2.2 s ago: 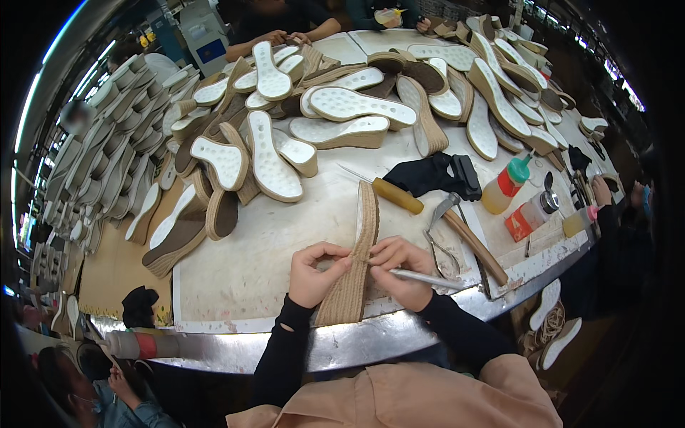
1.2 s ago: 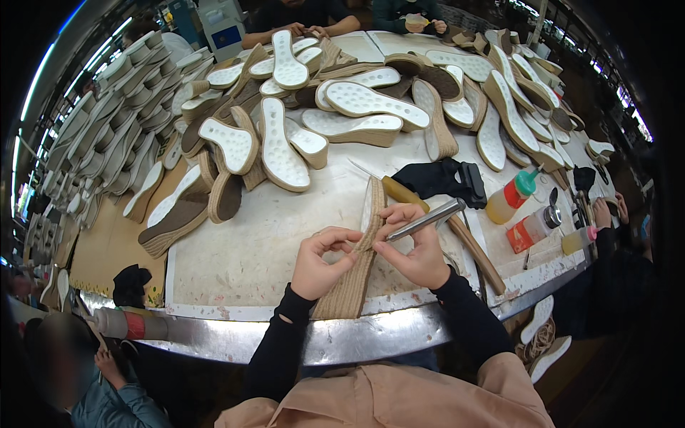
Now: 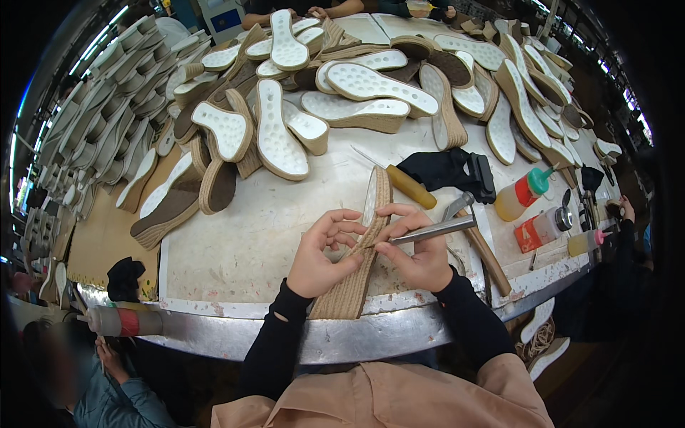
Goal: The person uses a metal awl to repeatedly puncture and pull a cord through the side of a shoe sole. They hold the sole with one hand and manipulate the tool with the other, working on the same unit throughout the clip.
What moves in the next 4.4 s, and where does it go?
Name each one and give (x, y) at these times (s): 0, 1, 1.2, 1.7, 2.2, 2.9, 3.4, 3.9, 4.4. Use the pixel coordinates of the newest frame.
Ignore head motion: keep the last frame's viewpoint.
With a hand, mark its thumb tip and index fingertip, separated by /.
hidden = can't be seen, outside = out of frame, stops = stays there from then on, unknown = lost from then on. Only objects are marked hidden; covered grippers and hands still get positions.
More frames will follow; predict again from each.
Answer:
awl with steel tube handle: (427, 232) (421, 243) (436, 218) (424, 228) (428, 220) (422, 225) (428, 220) (427, 221) (436, 210)
left hand: (360, 256)/(358, 217) (359, 253)/(354, 224) (357, 254)/(353, 220) (358, 259)/(353, 225) (355, 259)/(352, 223) (359, 260)/(347, 231) (365, 261)/(354, 224) (368, 257)/(356, 229) (367, 256)/(353, 233)
right hand: (380, 247)/(395, 235) (376, 252)/(385, 243) (383, 244)/(399, 226) (376, 250)/(387, 237) (378, 248)/(391, 231) (374, 247)/(388, 230) (376, 246)/(390, 229) (380, 243)/(389, 233) (390, 237)/(405, 216)

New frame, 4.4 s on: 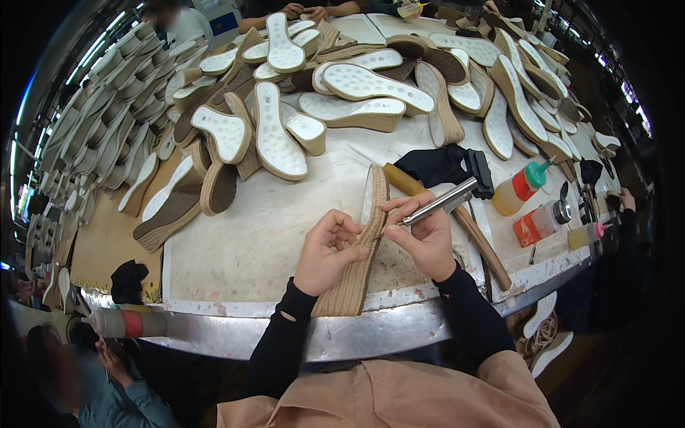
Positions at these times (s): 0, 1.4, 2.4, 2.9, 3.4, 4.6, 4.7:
awl with steel tube handle: (433, 205) (399, 239) (341, 227) (385, 222) (380, 236) (390, 229) (389, 228)
left hand: (367, 253)/(352, 231) (341, 284)/(339, 263) (334, 280)/(337, 263) (329, 276)/(335, 259) (328, 276)/(336, 261) (335, 272)/(337, 261) (333, 269)/(336, 259)
right hand: (388, 234)/(403, 212) (356, 266)/(369, 248) (336, 266)/(339, 244) (350, 256)/(360, 234) (347, 265)/(356, 247) (352, 256)/(364, 240) (352, 255)/(363, 240)

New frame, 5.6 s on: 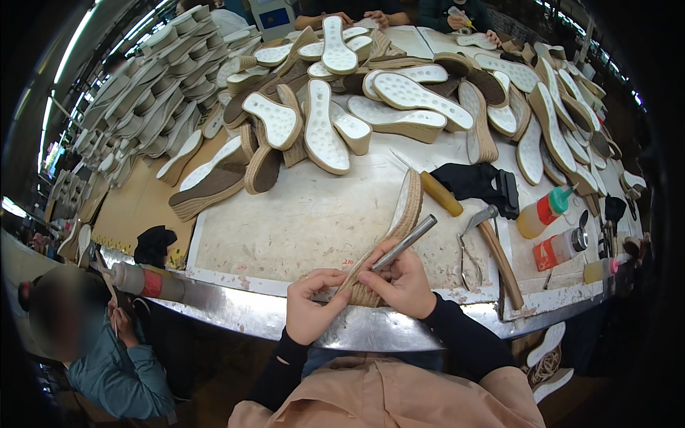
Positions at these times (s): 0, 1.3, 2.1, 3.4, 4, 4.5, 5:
jute-wrapped wedge shoe sole: (385, 246) (388, 243) (388, 249) (358, 237) stops
awl with steel tube handle: (400, 246) (385, 228) (484, 207) (466, 208) (465, 207) (392, 228) (400, 244)
left hand: (347, 293)/(346, 281) (353, 288)/(347, 283) (359, 291)/(335, 260) (359, 296)/(300, 263) (355, 292)/(309, 260) (330, 263)/(336, 246) (332, 263)/(336, 250)
right hand: (363, 275)/(372, 259) (357, 264)/(370, 245) (456, 200)/(464, 196) (437, 208)/(446, 204) (430, 210)/(441, 204) (350, 251)/(361, 235) (352, 256)/(365, 244)

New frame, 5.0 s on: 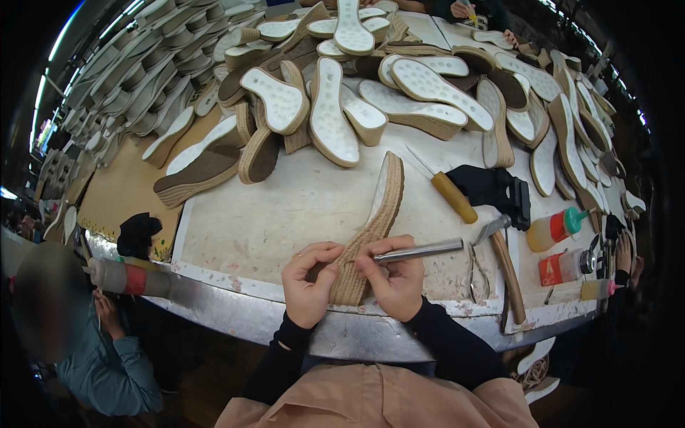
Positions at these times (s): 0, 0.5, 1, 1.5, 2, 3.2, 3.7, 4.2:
awl with steel tube handle: (413, 253) (409, 250) (413, 245) (409, 245) (409, 242) (396, 228) (399, 223) (394, 228)
right hand: (359, 262)/(374, 250) (356, 262)/(373, 250) (360, 258)/(373, 246) (357, 259)/(375, 245) (357, 257)/(373, 246) (350, 255)/(364, 237) (350, 249)/(367, 234) (349, 255)/(364, 238)

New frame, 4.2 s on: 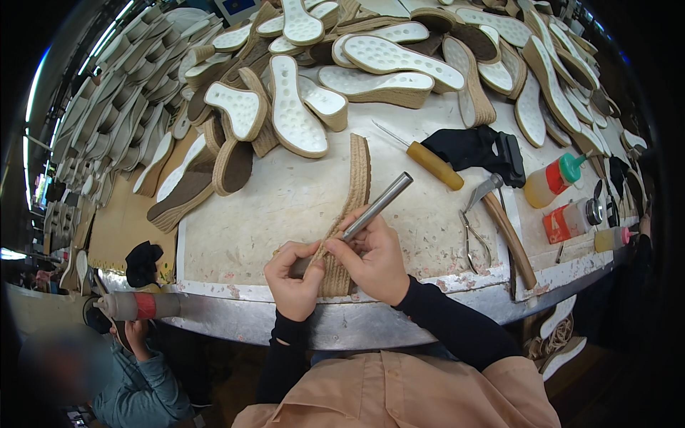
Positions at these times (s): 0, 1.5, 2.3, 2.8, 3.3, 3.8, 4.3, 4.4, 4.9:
awl with steel tube handle: (372, 211) (378, 214) (370, 208) (374, 209) (380, 199) (379, 203) (375, 207) (376, 207) (364, 212)

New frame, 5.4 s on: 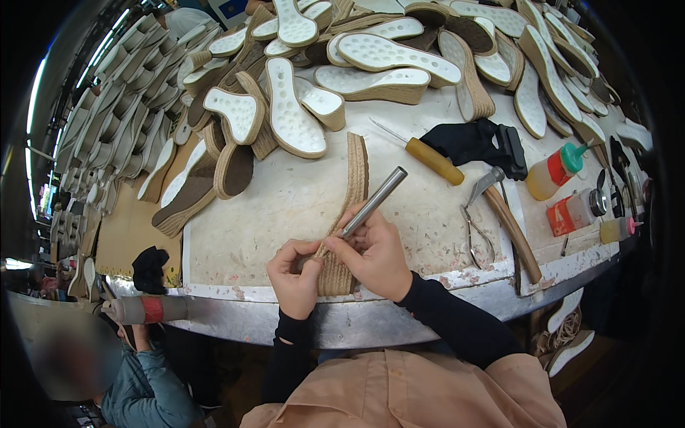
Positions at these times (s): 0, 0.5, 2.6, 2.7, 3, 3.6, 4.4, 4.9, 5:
awl with steel tube handle: (370, 205) (374, 207) (382, 214) (383, 214) (387, 211) (382, 207) (379, 207) (374, 197) (372, 198)
right hand: (331, 242)/(343, 222) (333, 240)/(345, 222) (337, 244)/(350, 228) (337, 243)/(350, 228) (338, 238)/(354, 224) (337, 238)/(349, 223) (335, 238)/(350, 223) (335, 232)/(350, 210) (334, 233)/(349, 211)

